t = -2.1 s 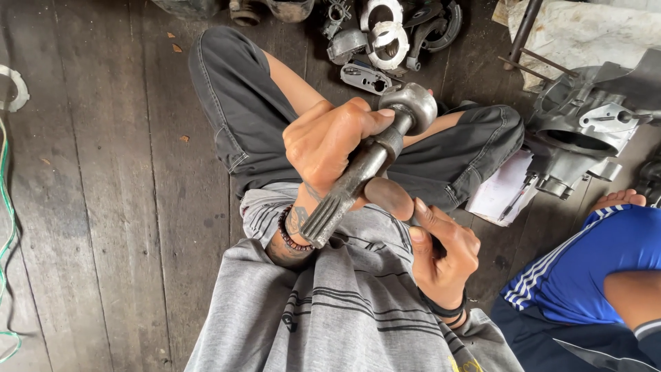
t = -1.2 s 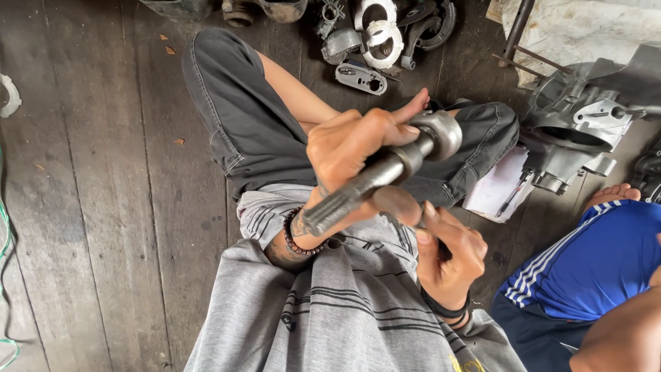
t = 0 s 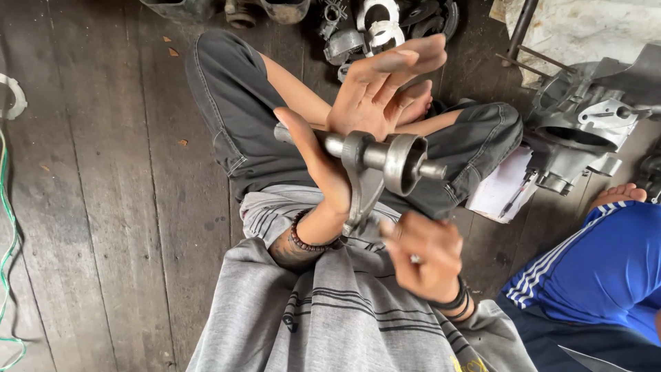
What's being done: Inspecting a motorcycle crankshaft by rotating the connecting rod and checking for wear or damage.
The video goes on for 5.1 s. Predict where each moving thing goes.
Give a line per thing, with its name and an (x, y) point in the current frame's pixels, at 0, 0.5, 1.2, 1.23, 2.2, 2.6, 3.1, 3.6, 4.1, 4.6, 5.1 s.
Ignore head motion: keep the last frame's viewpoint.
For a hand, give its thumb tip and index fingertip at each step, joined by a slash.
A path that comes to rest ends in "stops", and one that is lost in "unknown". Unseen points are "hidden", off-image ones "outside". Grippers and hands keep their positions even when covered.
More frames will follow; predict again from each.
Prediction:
steel kick-start shaft with sector gear: (358, 152) (359, 143) (363, 142) (367, 140) (377, 169) (370, 163) (387, 169) (394, 163) (391, 143) (405, 154) (392, 156)
small black brush: (378, 231) (392, 210) (393, 201) (393, 201) (438, 194) (433, 215) (392, 219) (407, 207) (388, 210) (400, 193) (426, 203)
left hand: (281, 112)/(412, 69) (286, 107)/(404, 65) (301, 95)/(430, 63) (302, 93)/(433, 60) (312, 119)/(459, 70) (324, 102)/(454, 69) (393, 112)/(497, 73) (381, 100)/(509, 59) (380, 88)/(481, 50) (393, 93)/(501, 63) (381, 101)/(507, 72)
right hand: (395, 228)/(389, 220) (405, 210)/(403, 202) (412, 192)/(406, 197) (410, 192)/(403, 198) (434, 199)/(433, 206) (418, 208)/(416, 211) (409, 221)/(406, 222) (438, 207)/(431, 222) (419, 204)/(411, 208) (437, 199)/(421, 200) (454, 196)/(433, 199)

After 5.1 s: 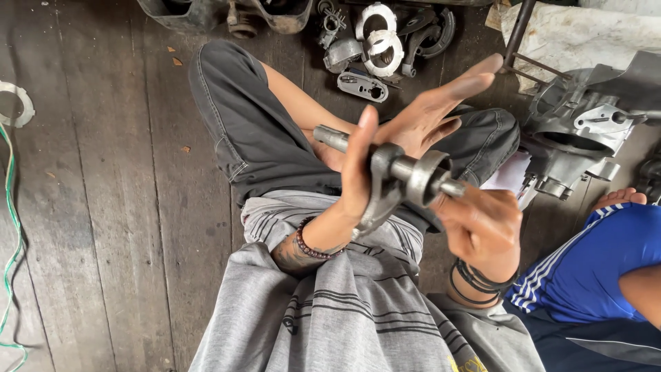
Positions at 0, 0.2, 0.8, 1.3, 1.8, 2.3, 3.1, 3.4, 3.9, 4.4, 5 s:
steel kick-start shaft with sector gear: (384, 163) (393, 165) (379, 170) (383, 186) (384, 186) (359, 180) (374, 177) (372, 179) (370, 178) (419, 165) (450, 111)
small black brush: (421, 209) (403, 198) (398, 210) (439, 205) (445, 194) (402, 220) (415, 207) (395, 204) (385, 212) (418, 170) (422, 141)
left hand: (373, 112)/(491, 84) (378, 114)/(496, 83) (349, 120)/(461, 74) (350, 138)/(460, 72) (377, 160)/(438, 71) (362, 151)/(415, 57) (370, 145)/(428, 59) (370, 147)/(433, 60) (368, 146)/(421, 68) (422, 125)/(501, 27) (470, 47)/outside
right hand: (449, 202)/(428, 205) (442, 212)/(425, 204) (431, 228)/(411, 204) (449, 200)/(448, 221) (438, 216)/(436, 228) (427, 228)/(405, 225) (427, 201)/(418, 205) (420, 217)/(404, 206) (418, 226)/(398, 209) (423, 181)/(410, 166) (425, 154)/(409, 137)

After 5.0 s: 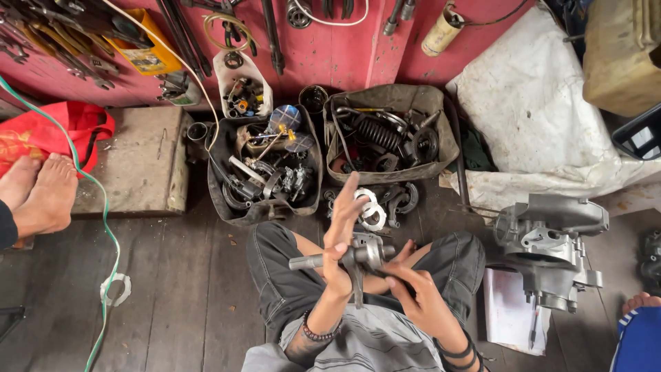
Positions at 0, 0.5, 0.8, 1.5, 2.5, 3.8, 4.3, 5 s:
steel kick-start shaft with sector gear: (349, 257) (350, 255) (349, 251) (346, 255) (353, 236) (341, 238) (347, 242) (342, 235)
small black brush: (384, 272) (386, 268) (380, 272) (382, 267) (383, 266) (378, 282) (400, 264) (385, 269)
left hand: (345, 240)/(371, 201) (345, 238)/(376, 200) (349, 233)/(379, 195) (344, 234)/(376, 192) (354, 222)/(391, 179) (339, 224)/(379, 188) (345, 228)/(386, 193) (339, 221)/(382, 186)
right hand: (387, 279)/(377, 270) (386, 274)/(372, 263) (389, 280)/(378, 266) (384, 273)/(373, 266) (385, 265)/(387, 266) (382, 274)/(383, 275) (386, 260)/(387, 262) (385, 272)/(385, 269)

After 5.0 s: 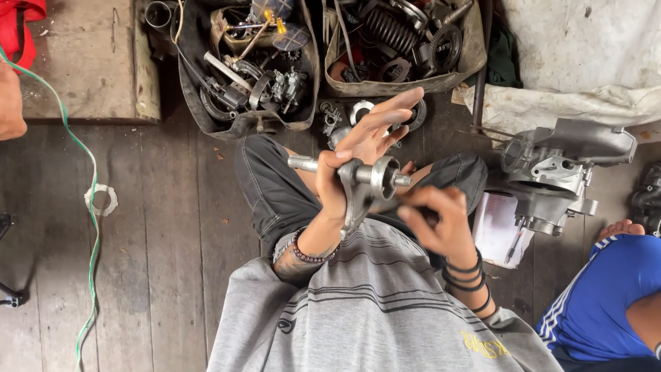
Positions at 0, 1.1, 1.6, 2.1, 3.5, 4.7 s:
steel kick-start shaft with sector gear: (352, 175) (351, 174) (373, 172) (401, 171) (380, 192) (353, 175)
small black brush: (395, 207) (419, 189) (402, 223) (464, 168) (382, 218) (400, 202)
left hand: (350, 157)/(412, 112) (349, 159)/(415, 108) (348, 140)/(405, 119) (382, 174)/(425, 139) (347, 129)/(378, 171) (312, 122)/(351, 152)
right hand: (395, 211)/(394, 206) (412, 193)/(413, 188) (370, 252)/(387, 191) (437, 180)/(429, 189) (390, 226)/(389, 222) (401, 208)/(399, 201)

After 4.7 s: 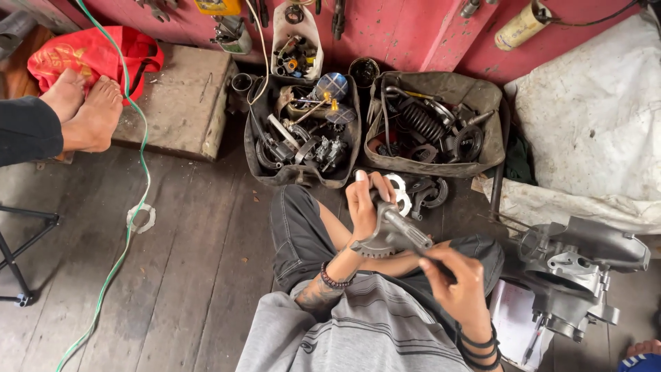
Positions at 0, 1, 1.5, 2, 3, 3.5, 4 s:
steel kick-start shaft with sector gear: (387, 221) (388, 224) (386, 228) (380, 223) (380, 223) (375, 224) (401, 233)
small black brush: (423, 255) (433, 256) (393, 261) (423, 258) (390, 257) (427, 252) (455, 235)
left hand: (362, 173)/(388, 202) (362, 176)/(385, 205) (363, 177)/(385, 208) (355, 176)/(380, 205) (355, 176)/(381, 205) (349, 173)/(374, 204) (366, 192)/(396, 219)
right hand: (424, 261)/(422, 255) (422, 261)/(419, 253) (404, 270)/(401, 263) (416, 262)/(413, 255) (402, 267)/(400, 262) (419, 256)/(420, 247) (405, 255)/(419, 232)

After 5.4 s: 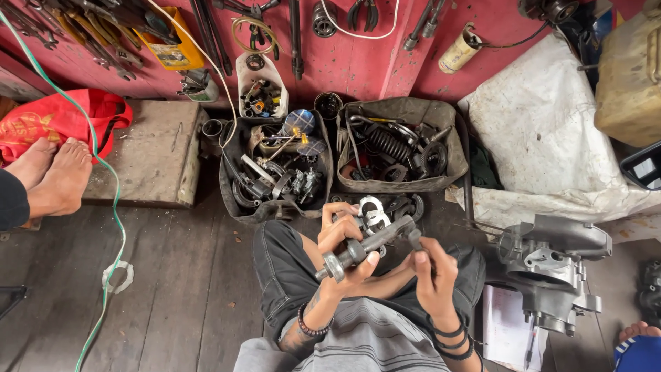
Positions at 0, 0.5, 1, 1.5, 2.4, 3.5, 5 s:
small black brush: (417, 244) (398, 260) (418, 251) (424, 241) (419, 247) (410, 251) (415, 245)
left hand: (375, 253)/(359, 246) (377, 254)/(361, 249) (378, 253)/(360, 251) (379, 248)/(360, 248) (381, 248)/(361, 248) (375, 249)/(363, 249) (374, 286)/(362, 215)
right hand: (415, 256)/(404, 249) (404, 267)/(395, 253) (417, 259)/(406, 251) (421, 254)/(410, 247) (418, 256)/(407, 247) stops

